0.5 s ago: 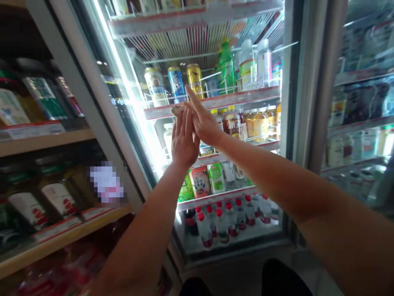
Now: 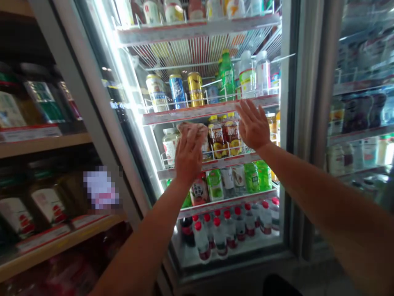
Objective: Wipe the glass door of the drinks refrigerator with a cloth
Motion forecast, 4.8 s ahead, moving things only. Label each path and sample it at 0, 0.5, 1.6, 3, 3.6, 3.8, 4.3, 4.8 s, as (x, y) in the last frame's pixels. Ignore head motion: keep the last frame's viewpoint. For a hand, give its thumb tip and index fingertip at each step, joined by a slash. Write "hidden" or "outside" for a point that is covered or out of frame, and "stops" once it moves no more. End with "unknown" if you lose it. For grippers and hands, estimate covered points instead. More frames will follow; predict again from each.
beige cleaning cloth: (193, 132) (213, 141) (156, 126) (178, 145) (196, 163) (171, 135) (191, 133) (223, 141)
left hand: (198, 146)/(206, 130) (202, 149)/(218, 139) (165, 146)/(175, 132) (181, 162)/(192, 150) (189, 172)/(204, 164) (183, 156)/(190, 140) (207, 152)/(210, 135) (225, 154)/(233, 137)
right hand: (242, 122)/(234, 103) (244, 125)/(236, 107) (243, 126)/(238, 105) (244, 129)/(237, 109) (243, 129)/(238, 110) (244, 128)/(238, 109) (244, 125)/(237, 106) (245, 124)/(237, 105)

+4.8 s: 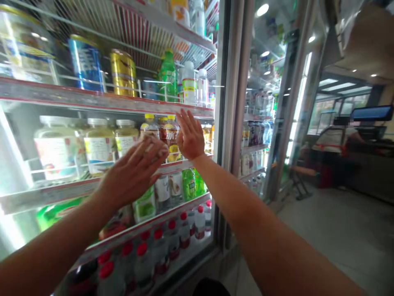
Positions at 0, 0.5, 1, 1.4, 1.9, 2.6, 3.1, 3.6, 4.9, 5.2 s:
beige cleaning cloth: (155, 148) (166, 151) (154, 133) (157, 137) (194, 130) (221, 138) (218, 149) (203, 163) (105, 183) (88, 162)
left hand: (157, 164)/(167, 144) (167, 170)/(179, 153) (165, 153)/(159, 125) (102, 172)/(87, 135) (72, 181)/(58, 150) (84, 179)/(64, 149) (78, 180)/(62, 151) (78, 180)/(62, 152) (62, 183)/(64, 151) (57, 182)/(52, 150)
right hand: (183, 132)/(175, 111) (183, 133)/(177, 117) (167, 144)/(160, 123) (153, 156)/(142, 139) (194, 143)/(190, 129) (216, 149)/(218, 136) (214, 159)/(217, 146) (199, 174)/(198, 158) (110, 202)/(86, 191) (91, 191)/(59, 182)

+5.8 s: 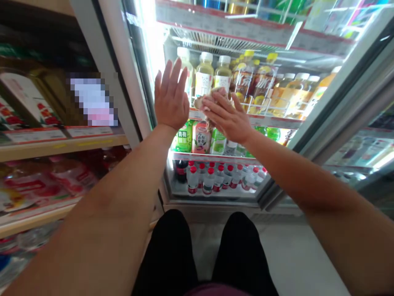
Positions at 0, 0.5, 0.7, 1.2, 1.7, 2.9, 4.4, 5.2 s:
beige cleaning cloth: (211, 102) (243, 94) (255, 106) (286, 109) (305, 125) (232, 107) (216, 125) (259, 136)
left hand: (190, 93)/(187, 69) (188, 95)/(186, 68) (188, 94)/(186, 68) (189, 95)/(185, 68) (189, 94)/(186, 69) (185, 134)/(182, 115) (185, 135)/(175, 115) (185, 134)/(173, 115)
right hand: (212, 119)/(200, 105) (237, 116)/(228, 102) (249, 121)/(243, 106) (278, 121)/(276, 104) (291, 133)/(302, 116) (223, 127)/(216, 114) (218, 142)/(204, 134) (254, 150)/(248, 141)

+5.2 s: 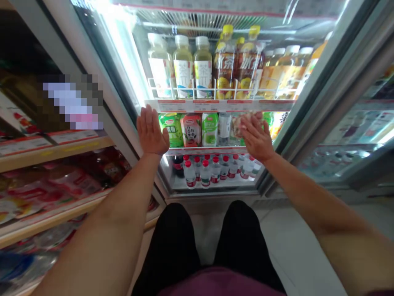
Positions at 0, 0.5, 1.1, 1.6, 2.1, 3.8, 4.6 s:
beige cleaning cloth: (247, 123) (295, 111) (274, 127) (219, 140) (194, 135) hidden (179, 137)
left hand: (168, 129)/(154, 111) (168, 129)/(155, 110) (170, 130)/(156, 110) (169, 130)/(158, 111) (167, 143)/(160, 126) unknown
right hand: (243, 138)/(236, 129) (276, 126)/(282, 111) (260, 138)/(264, 124) (219, 149)/(209, 138) (197, 145)/(181, 137) (238, 116)/(239, 96) (239, 116)/(240, 94)

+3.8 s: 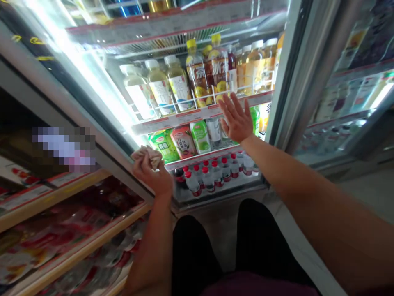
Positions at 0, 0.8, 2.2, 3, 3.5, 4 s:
beige cleaning cloth: hidden (171, 152) (209, 146) (226, 154) (256, 141) (265, 135)
right hand: (222, 119)/(217, 100) (222, 119)/(217, 99) (215, 149)/(203, 136) (226, 158)/(216, 156) (257, 143)/(250, 141) (265, 142)/(261, 134)

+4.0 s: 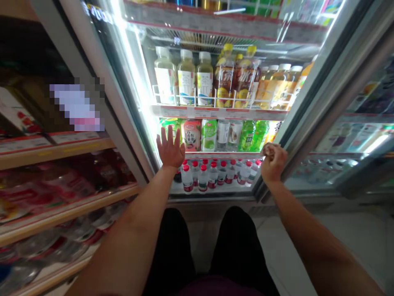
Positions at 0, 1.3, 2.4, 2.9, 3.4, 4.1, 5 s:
beige cleaning cloth: (271, 150) (197, 151) (215, 161) (239, 162) (256, 155) (253, 166) (268, 141)
right hand: (269, 157)/(267, 148) (196, 158)/(189, 154) (217, 167)/(207, 165) (243, 168)/(233, 164) (254, 159)/(249, 157) (249, 169)/(249, 164) (262, 152)/(263, 139)

